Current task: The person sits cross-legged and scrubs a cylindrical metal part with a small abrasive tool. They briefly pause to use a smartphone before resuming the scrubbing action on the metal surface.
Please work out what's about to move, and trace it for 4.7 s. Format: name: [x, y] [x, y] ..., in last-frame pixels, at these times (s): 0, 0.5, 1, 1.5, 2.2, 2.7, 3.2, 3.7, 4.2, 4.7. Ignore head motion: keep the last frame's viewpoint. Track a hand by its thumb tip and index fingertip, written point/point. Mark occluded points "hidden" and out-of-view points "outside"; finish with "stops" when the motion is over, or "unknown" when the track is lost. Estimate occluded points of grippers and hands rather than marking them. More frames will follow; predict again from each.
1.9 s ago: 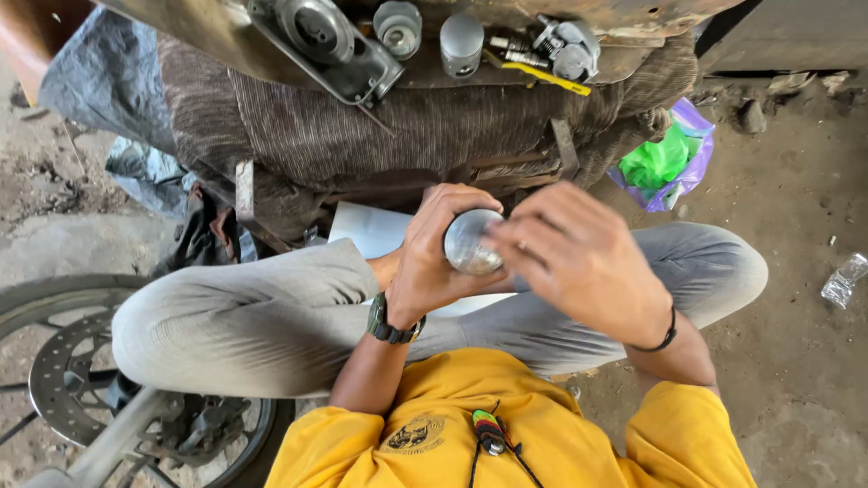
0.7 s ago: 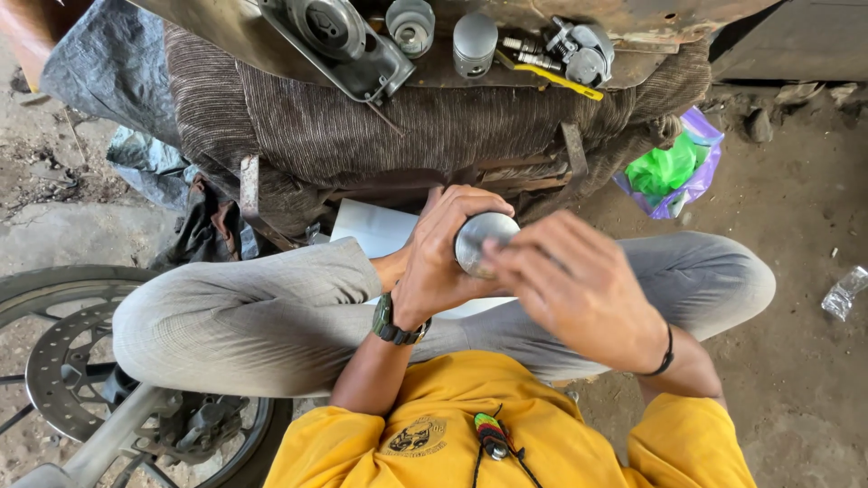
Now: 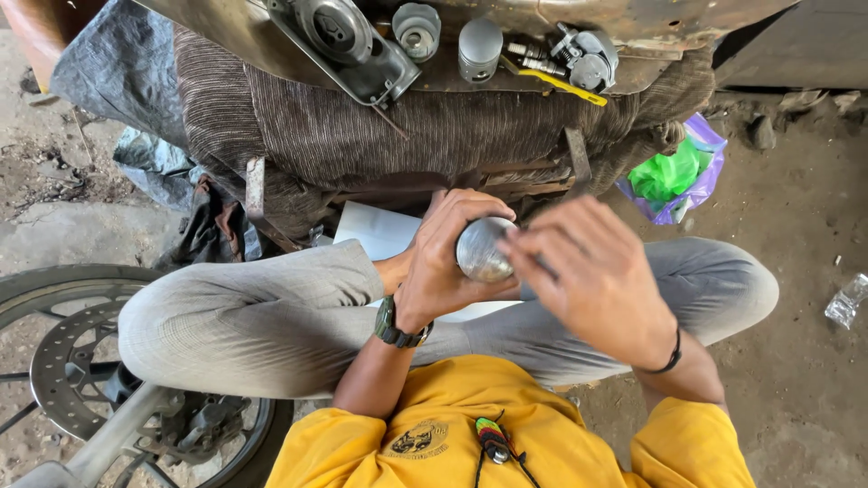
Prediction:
silver metal piston: [486, 249] [484, 240] [480, 226] [474, 221] [469, 233] [470, 238] [467, 234] [464, 229] stops
flat metal scraper blade: [532, 255] [504, 269] [495, 262] [519, 247] [505, 269] [529, 245] [494, 271] [519, 237] [510, 263] [512, 271]
left hand: [529, 273]/[504, 215] [509, 254]/[499, 211] [504, 233]/[491, 190] [512, 236]/[474, 185] [498, 249]/[477, 197] [512, 248]/[476, 201] [495, 245]/[472, 197] [507, 241]/[470, 194] [500, 231]/[463, 192] [501, 226]/[467, 189]
right hand: [494, 250]/[519, 248] [478, 279]/[489, 271] [474, 260]/[489, 255] [489, 238]/[505, 228] [472, 269]/[493, 262] [502, 228]/[521, 235] [475, 275]/[486, 272] [497, 230]/[511, 232] [483, 261]/[496, 253] [490, 259]/[495, 259]

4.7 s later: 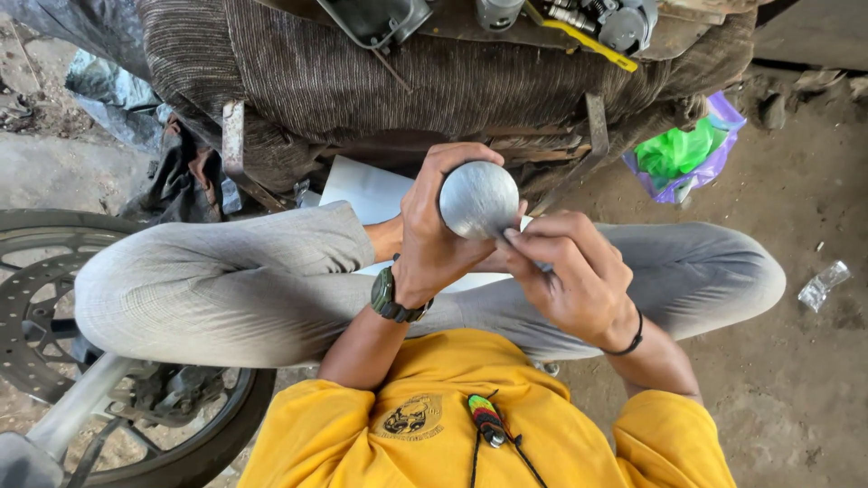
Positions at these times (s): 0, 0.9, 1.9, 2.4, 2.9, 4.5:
silver metal piston: [479, 199] [476, 201] [476, 203] [478, 202] [481, 203] [459, 201]
flat metal scraper blade: [526, 255] [546, 233] [537, 242] [522, 253] [539, 243] [480, 190]
left hand: [518, 202]/[487, 159] [518, 209]/[486, 162] [523, 206]/[483, 161] [521, 204]/[484, 161] [525, 211]/[488, 160] [480, 202]/[473, 161]
right hand: [503, 240]/[509, 239] [523, 220]/[533, 222] [510, 232]/[519, 228] [500, 236]/[508, 240] [513, 226]/[520, 228] [470, 196]/[491, 183]

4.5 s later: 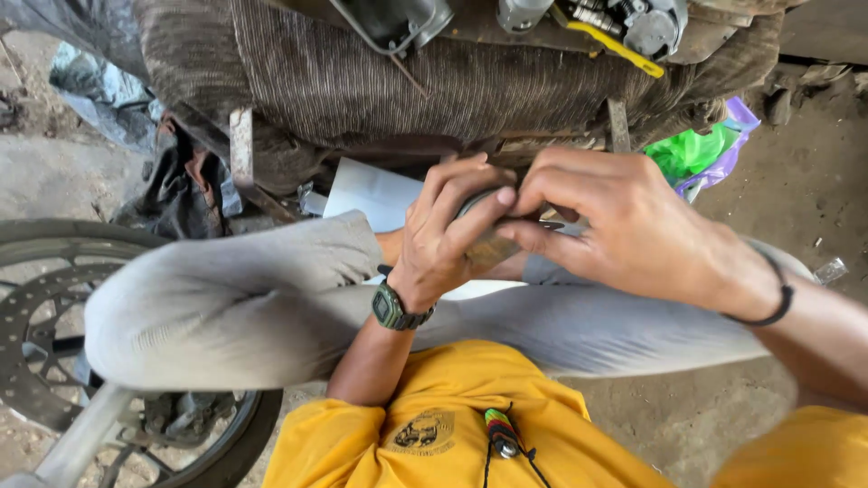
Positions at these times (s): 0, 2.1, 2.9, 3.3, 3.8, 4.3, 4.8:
silver metal piston: [488, 230] [476, 231] [517, 256] stops
flat metal scraper blade: [513, 221] [505, 218] [546, 246] stops
left hand: [510, 231]/[505, 191] [519, 247]/[486, 199] [551, 271]/[533, 227] stops
right hand: [505, 230]/[525, 216] outside outside outside outside outside outside

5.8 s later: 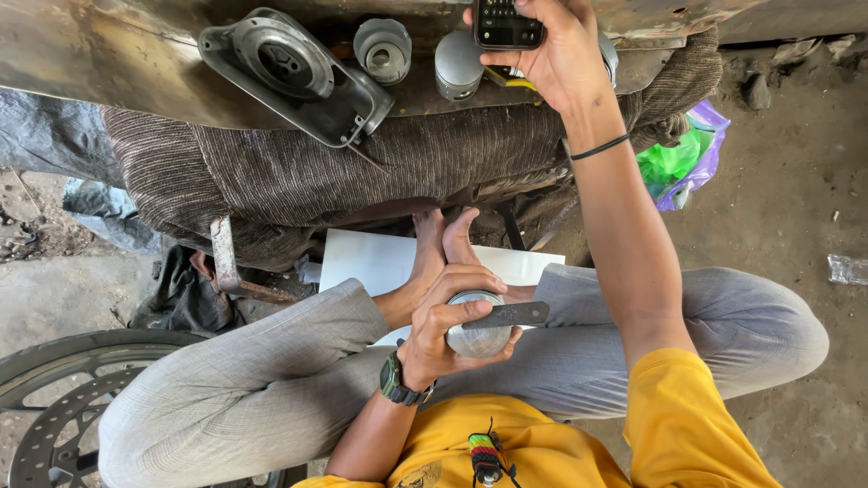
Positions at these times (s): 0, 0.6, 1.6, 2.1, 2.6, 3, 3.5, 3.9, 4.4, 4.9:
right hand: [515, 2]/outside outside [523, 16]/outside [524, 19]/outside [527, 20]/outside [523, 21]/outside outside outside [501, 16]/[495, 1] [502, 8]/[494, 2]

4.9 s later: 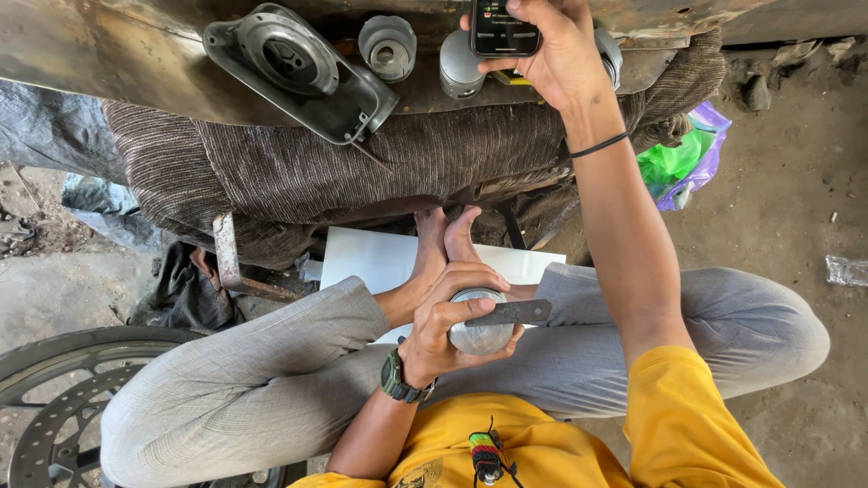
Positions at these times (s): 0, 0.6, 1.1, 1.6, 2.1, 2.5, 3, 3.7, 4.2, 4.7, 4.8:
right hand: [509, 6]/[501, 0] outside [500, 2]/outside outside [506, 23]/outside outside outside [534, 13]/outside [538, 9]/outside outside outside

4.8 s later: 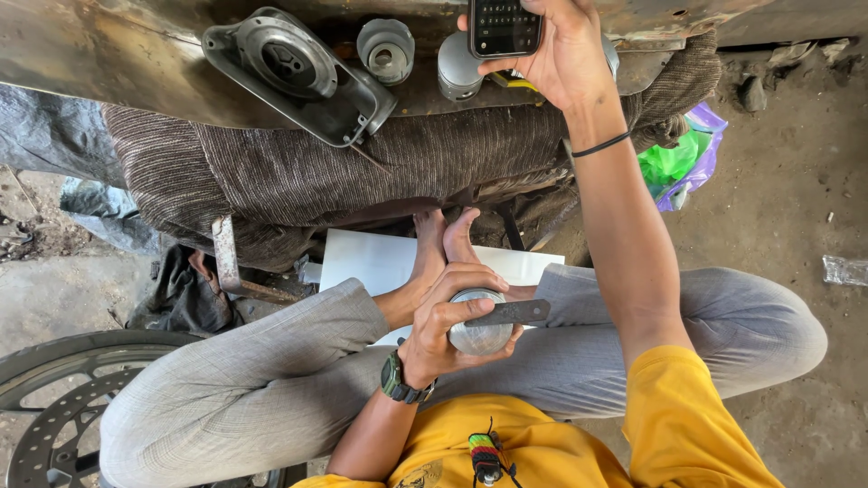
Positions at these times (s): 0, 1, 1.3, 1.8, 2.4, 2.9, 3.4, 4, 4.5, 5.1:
right hand: [521, 2]/outside [505, 9]/outside [508, 10]/[512, 3] [520, 6]/outside outside outside outside outside outside outside

